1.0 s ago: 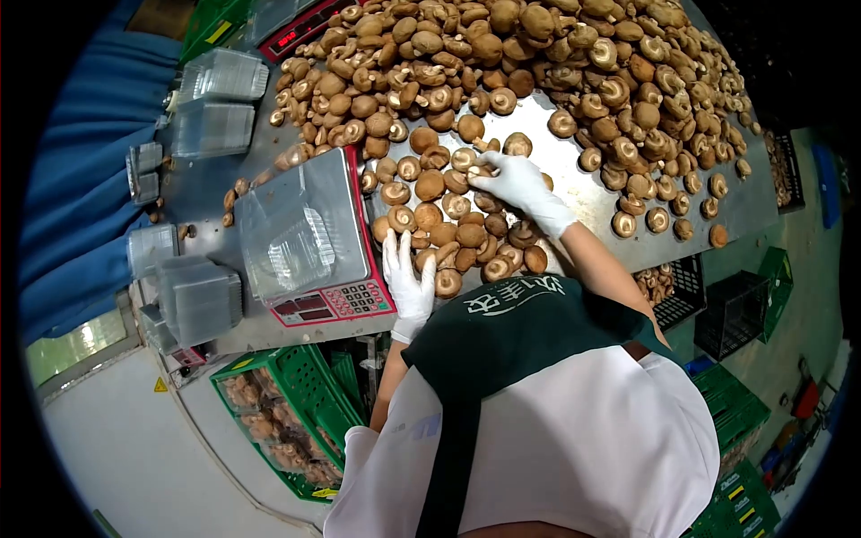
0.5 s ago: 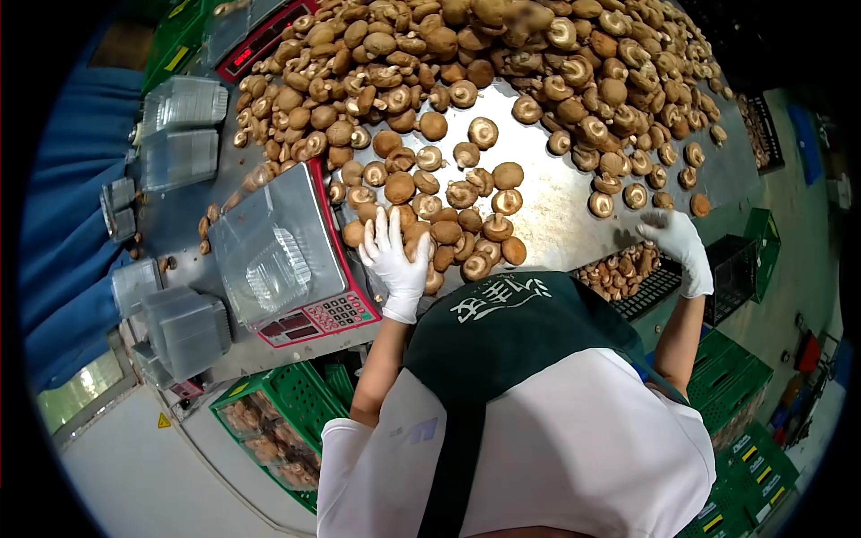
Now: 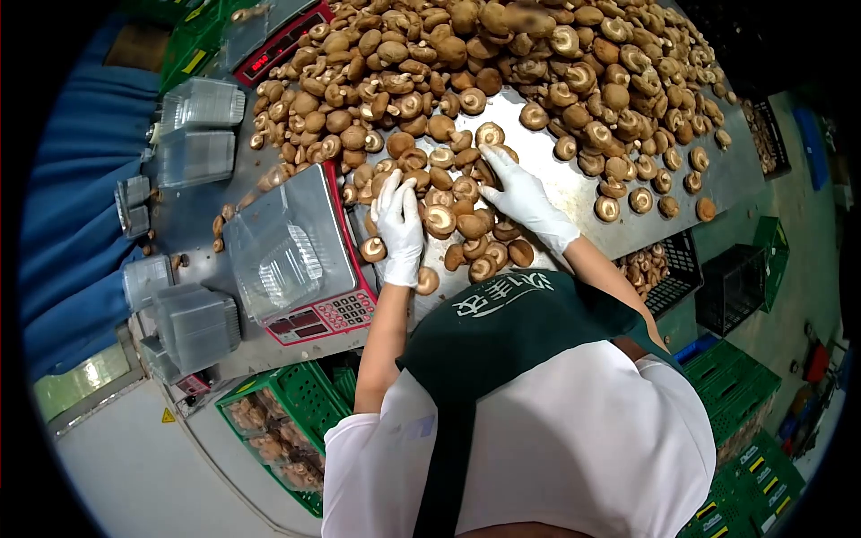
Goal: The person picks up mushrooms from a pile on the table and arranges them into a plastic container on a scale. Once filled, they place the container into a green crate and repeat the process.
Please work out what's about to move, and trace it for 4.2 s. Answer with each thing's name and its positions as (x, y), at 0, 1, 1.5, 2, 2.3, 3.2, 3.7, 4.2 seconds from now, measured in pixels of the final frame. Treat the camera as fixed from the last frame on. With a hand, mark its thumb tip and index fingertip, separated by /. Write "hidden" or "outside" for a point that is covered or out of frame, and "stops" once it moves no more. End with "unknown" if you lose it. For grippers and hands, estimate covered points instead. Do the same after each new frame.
bunch of brown shiitake mushrooms: (460, 218) (451, 213) (452, 235) (459, 234) (460, 230) (463, 226) stops
left hand: (410, 193)/(412, 182) (425, 217)/(373, 197) (436, 289)/(395, 251) (458, 263)/(402, 214) (464, 259)/(414, 205) (463, 260)/(424, 202) (470, 265)/(428, 203) (475, 267)/(440, 200)
right hand: (483, 190)/(485, 146) (486, 198)/(497, 147) (522, 237)/(533, 168) (491, 245)/(491, 172) (487, 236)/(477, 169) (488, 255)/(488, 181) (486, 258)/(484, 179) (482, 257)/(476, 177)

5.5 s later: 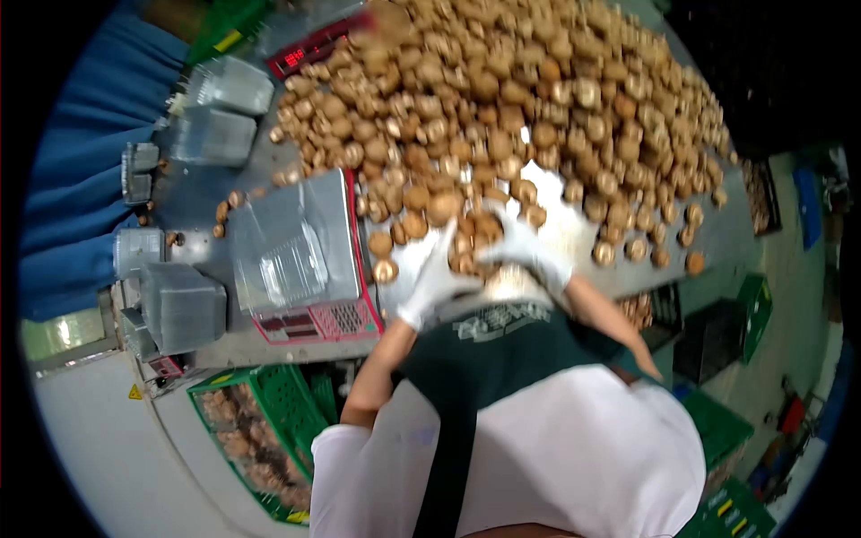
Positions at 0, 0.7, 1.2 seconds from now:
bunch of brown shiitake mushrooms: (474, 242) (488, 241) (348, 239)
left hand: (477, 286)/(453, 222) (485, 291)/(468, 217) (362, 291)/(313, 223)
right hand: (478, 260)/(485, 206) (488, 272)/(506, 211) (363, 270)/(360, 192)

